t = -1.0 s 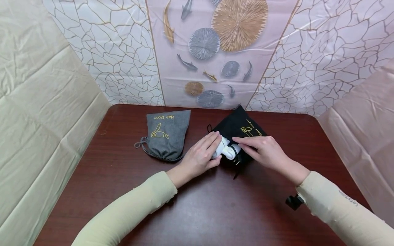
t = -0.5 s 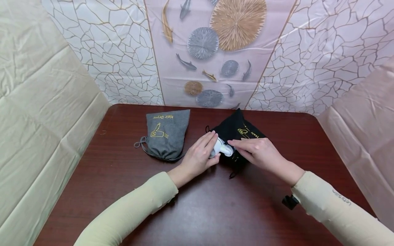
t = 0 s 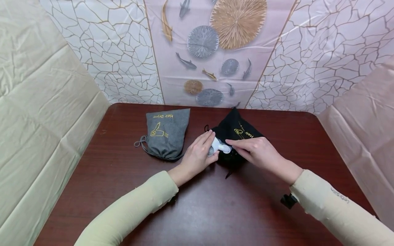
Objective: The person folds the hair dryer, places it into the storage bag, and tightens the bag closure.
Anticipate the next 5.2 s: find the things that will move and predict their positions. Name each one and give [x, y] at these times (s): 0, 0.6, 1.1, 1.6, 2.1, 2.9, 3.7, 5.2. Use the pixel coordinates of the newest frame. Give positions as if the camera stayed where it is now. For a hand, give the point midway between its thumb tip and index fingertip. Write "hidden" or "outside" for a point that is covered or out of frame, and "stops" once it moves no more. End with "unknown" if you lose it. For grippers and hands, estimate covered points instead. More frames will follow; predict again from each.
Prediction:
left hand: [219, 142] [223, 146] [226, 147] [221, 148] [218, 145] [219, 143] [210, 143] [204, 136]
right hand: [235, 145] [234, 145] [233, 144] [231, 145] [231, 143] [230, 142] [234, 143] [251, 157]

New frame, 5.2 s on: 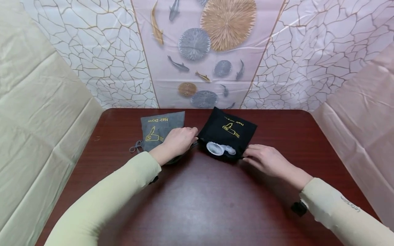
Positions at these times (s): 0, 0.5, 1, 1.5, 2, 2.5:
white folded hair dryer: [220, 149] [224, 140] [224, 143] hidden hidden hidden
black drawstring storage bag: [227, 133] [226, 133] [224, 134] [224, 136] [224, 137] [223, 139]
left hand: [199, 138] [202, 131] [197, 135] [181, 140] [174, 145] [189, 147]
right hand: [247, 158] [259, 141] [269, 142] [286, 153] [296, 146] [280, 142]

